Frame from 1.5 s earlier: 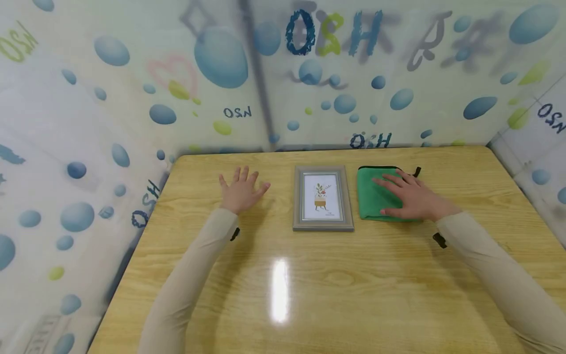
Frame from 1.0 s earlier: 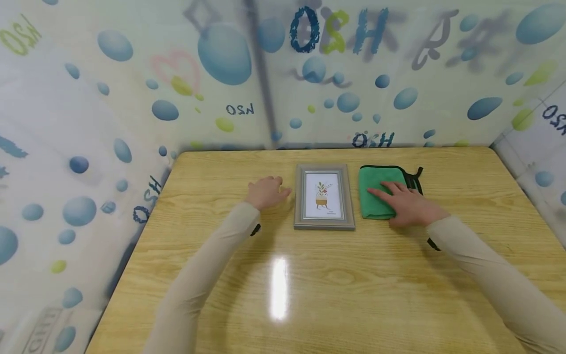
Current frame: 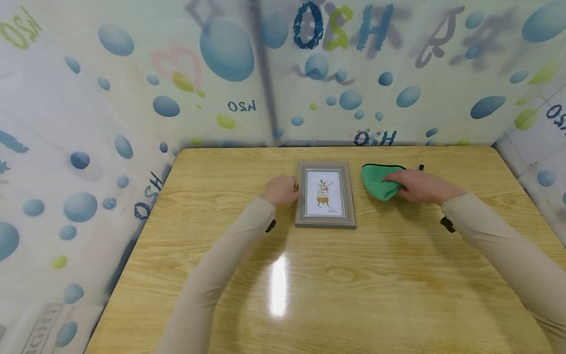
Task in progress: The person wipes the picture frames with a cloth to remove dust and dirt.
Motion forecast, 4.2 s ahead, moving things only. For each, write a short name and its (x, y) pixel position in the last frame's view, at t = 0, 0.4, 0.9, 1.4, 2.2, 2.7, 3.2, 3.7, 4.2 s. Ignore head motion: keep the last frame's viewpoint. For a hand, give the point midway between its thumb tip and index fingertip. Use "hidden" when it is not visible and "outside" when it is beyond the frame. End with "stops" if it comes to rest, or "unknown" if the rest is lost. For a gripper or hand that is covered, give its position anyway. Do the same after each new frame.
green cloth with black trim: (387, 182) (387, 183) (387, 183) (387, 180) (389, 171) (386, 168) (366, 151) (348, 162) (332, 160)
left hand: (291, 194) (296, 189) (300, 189) (301, 192) (304, 201) (304, 204) stops
right hand: (385, 186) (384, 187) (384, 189) (386, 184) (385, 163) (382, 158) (362, 141) (340, 165) (323, 167)

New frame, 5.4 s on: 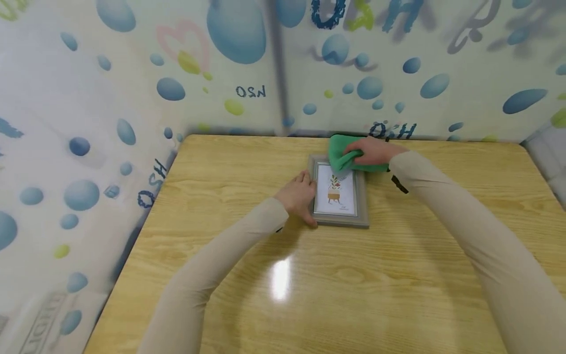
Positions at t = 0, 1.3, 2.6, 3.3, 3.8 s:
green cloth with black trim: (351, 154) (357, 155) (326, 154) (355, 153) (325, 153)
right hand: (343, 158) (349, 161) (320, 160) (348, 160) (317, 160)

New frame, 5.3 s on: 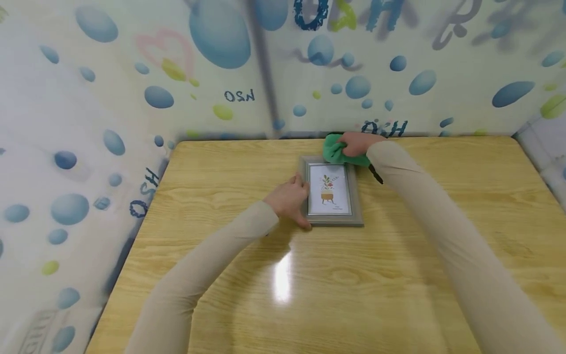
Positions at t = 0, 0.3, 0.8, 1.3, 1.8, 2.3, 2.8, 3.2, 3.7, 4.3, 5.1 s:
green cloth with black trim: (342, 150) (322, 151) (317, 150) (322, 150) (327, 150) (313, 150) (344, 151) (359, 151) (364, 157) (360, 161) (366, 195)
right hand: (341, 148) (319, 153) (315, 154) unknown

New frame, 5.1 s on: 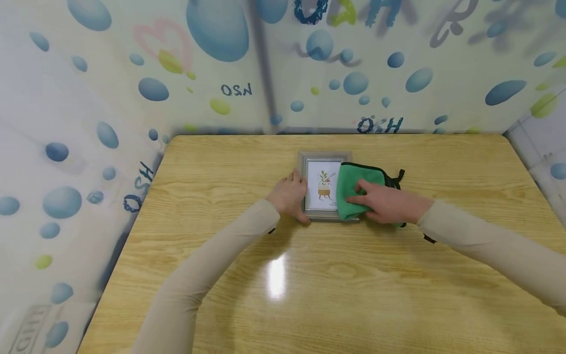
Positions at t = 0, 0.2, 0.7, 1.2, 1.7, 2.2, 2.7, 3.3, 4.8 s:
green cloth with black trim: (363, 191) (363, 192) (357, 164) (355, 162) (358, 192) (359, 187) (354, 156) (357, 178) (360, 152)
right hand: (351, 207) (351, 209) (344, 176) (344, 173) (347, 209) (346, 202) (344, 167) (347, 194) (354, 158)

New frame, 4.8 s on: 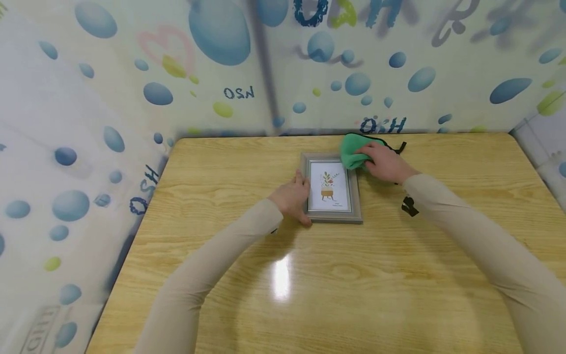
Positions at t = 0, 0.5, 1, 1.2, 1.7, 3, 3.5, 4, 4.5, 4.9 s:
green cloth with black trim: (363, 152) (376, 152) (376, 156) (378, 162) (383, 192) (374, 153) (381, 182) (386, 207) (390, 206) (398, 187)
right hand: (356, 158) (363, 160) (362, 166) (363, 175) (368, 208) (360, 167) (365, 194) (370, 222) (375, 217) (382, 172)

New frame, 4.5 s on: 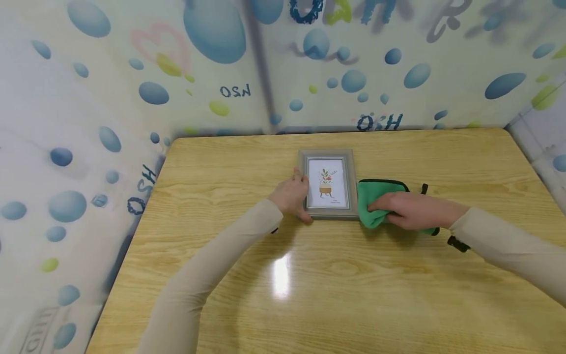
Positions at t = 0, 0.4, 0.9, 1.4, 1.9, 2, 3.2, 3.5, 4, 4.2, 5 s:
green cloth with black trim: (386, 203) (395, 184) (363, 142) (342, 158) (338, 158) (336, 157) (326, 158) (338, 159) (325, 158) (318, 158) (336, 162)
right hand: (372, 213) (379, 169) (354, 135) (334, 171) (331, 168) (328, 168) (324, 173) (338, 172) (321, 171) (314, 170) (339, 176)

